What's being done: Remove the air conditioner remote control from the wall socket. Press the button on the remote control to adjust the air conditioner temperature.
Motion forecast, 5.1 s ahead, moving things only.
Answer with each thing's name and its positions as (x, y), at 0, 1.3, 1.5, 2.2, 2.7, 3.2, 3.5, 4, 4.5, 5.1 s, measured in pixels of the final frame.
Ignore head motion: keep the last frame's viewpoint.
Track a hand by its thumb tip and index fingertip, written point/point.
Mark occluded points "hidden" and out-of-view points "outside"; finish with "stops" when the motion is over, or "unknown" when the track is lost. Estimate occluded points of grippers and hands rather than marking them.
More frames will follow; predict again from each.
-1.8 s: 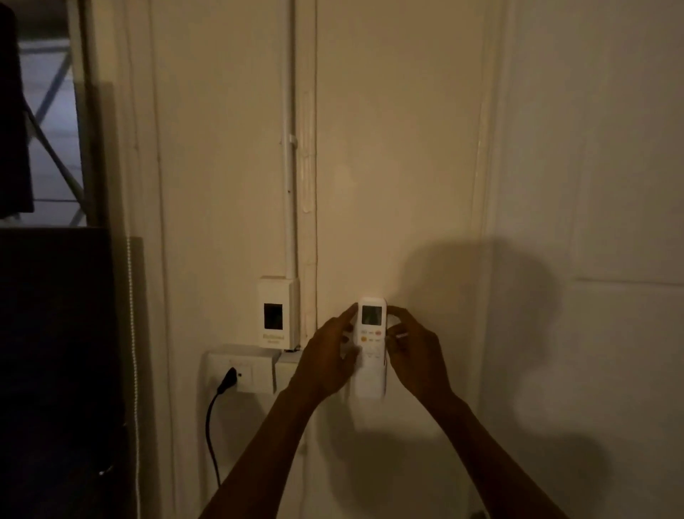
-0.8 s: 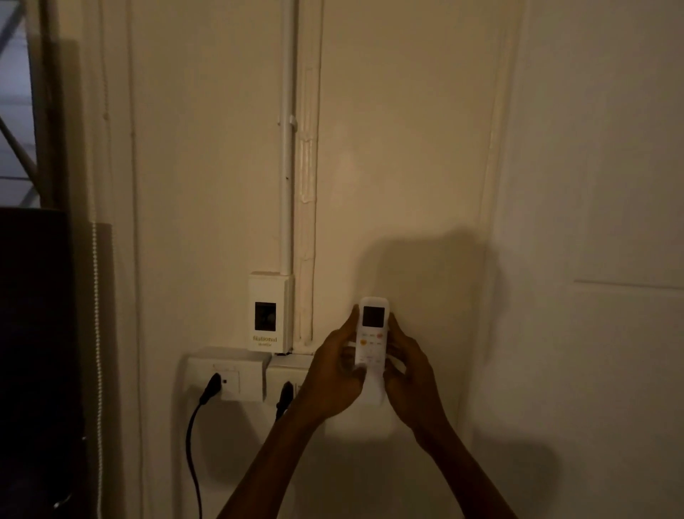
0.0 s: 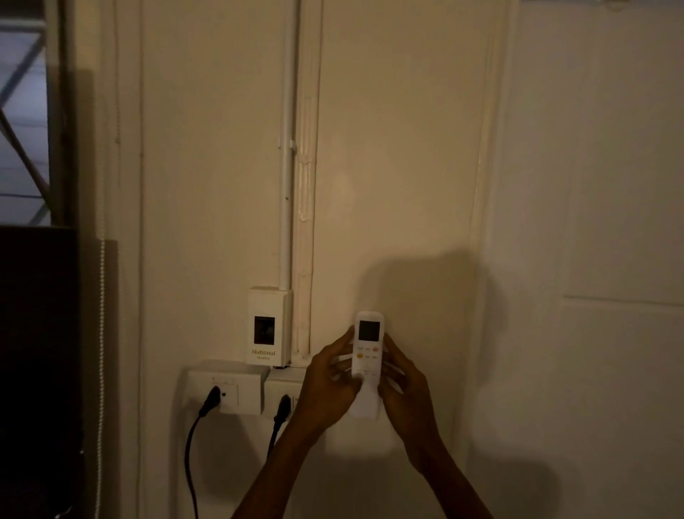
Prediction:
white AUX air conditioner remote control: (367, 363) (372, 304) (370, 294) (377, 253) (513, 201) hidden hidden hidden hidden hidden
left hand: (365, 376)/(356, 329) (367, 319)/(358, 266) (367, 310)/(354, 255) (375, 278)/(354, 196) (452, 284)/(398, 42) unknown
right hand: (373, 371)/(383, 337) (378, 310)/(387, 282) (376, 299)/(386, 270) (379, 270)/(401, 219) (485, 264)/(556, 76) unknown

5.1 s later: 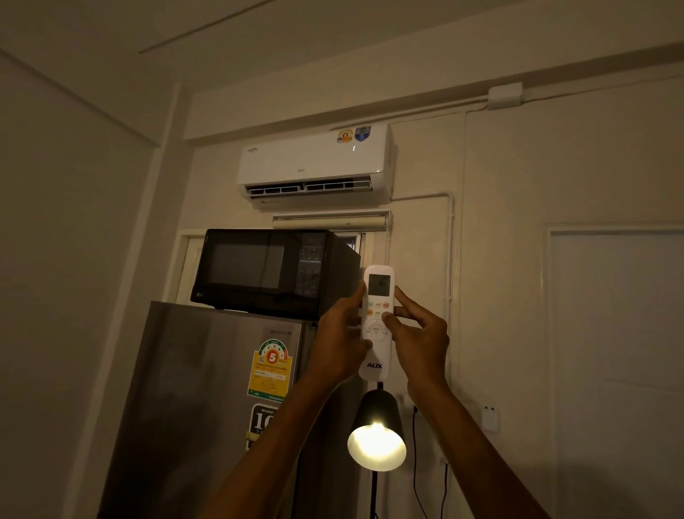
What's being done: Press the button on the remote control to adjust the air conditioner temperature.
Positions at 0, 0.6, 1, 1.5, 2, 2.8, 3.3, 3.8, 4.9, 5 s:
right hand: (385, 315)/(401, 290) (376, 337)/(394, 293) (376, 339)/(396, 294) (376, 340)/(395, 296) (377, 337)/(393, 293) (374, 336)/(389, 289) (372, 335)/(390, 289) (374, 333)/(393, 286) (386, 335)/(406, 291) (388, 334)/(408, 290)

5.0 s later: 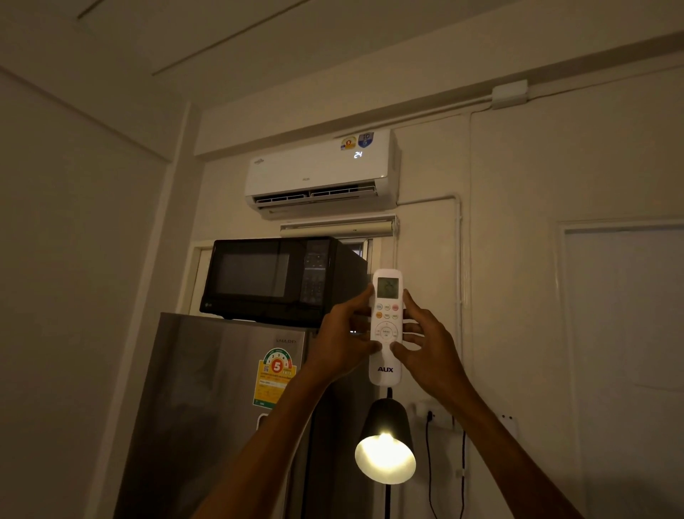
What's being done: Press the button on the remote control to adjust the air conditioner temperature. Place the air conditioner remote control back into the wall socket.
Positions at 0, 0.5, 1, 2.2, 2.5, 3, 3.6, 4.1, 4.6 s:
white AUX air conditioner remote control: (387, 326) (381, 316) (382, 308) (368, 272) (358, 266) (361, 266) (401, 268) (469, 290) (504, 332)
left hand: (381, 339)/(372, 284) (376, 328)/(370, 279) (377, 318)/(375, 276) (364, 278)/(359, 247) (356, 273)/(350, 242) (359, 273)/(354, 242) (398, 275)/(393, 242) (465, 298)/(457, 264) (501, 341)/(492, 309)
right hand: (388, 341)/(407, 294) (382, 330)/(399, 288) (382, 319)/(398, 281) (368, 279)/(378, 254) (360, 273)/(368, 248) (363, 272)/(371, 248) (399, 276)/(410, 248) (468, 297)/(480, 267) (504, 340)/(514, 314)

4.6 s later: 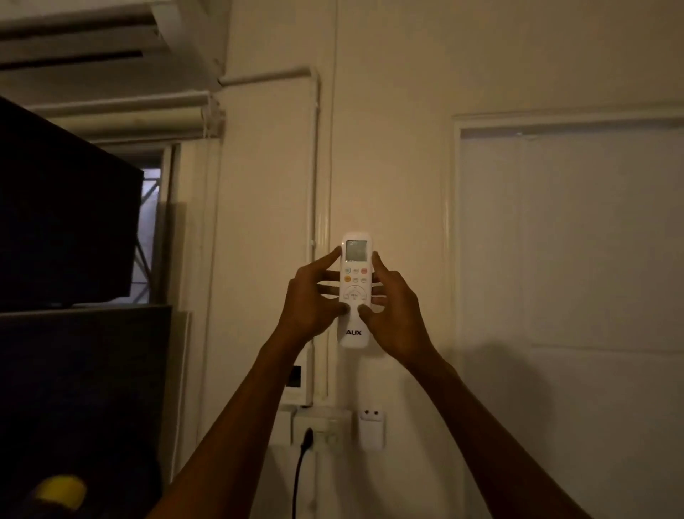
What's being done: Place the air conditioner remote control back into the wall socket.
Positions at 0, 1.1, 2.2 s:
white AUX air conditioner remote control: (355, 289) (371, 377) (370, 403)
left hand: (353, 305)/(341, 247) (370, 392)/(358, 350) (352, 395)/(345, 365)
right hand: (359, 304)/(377, 253) (373, 387)/(385, 357) (371, 399)/(385, 365)

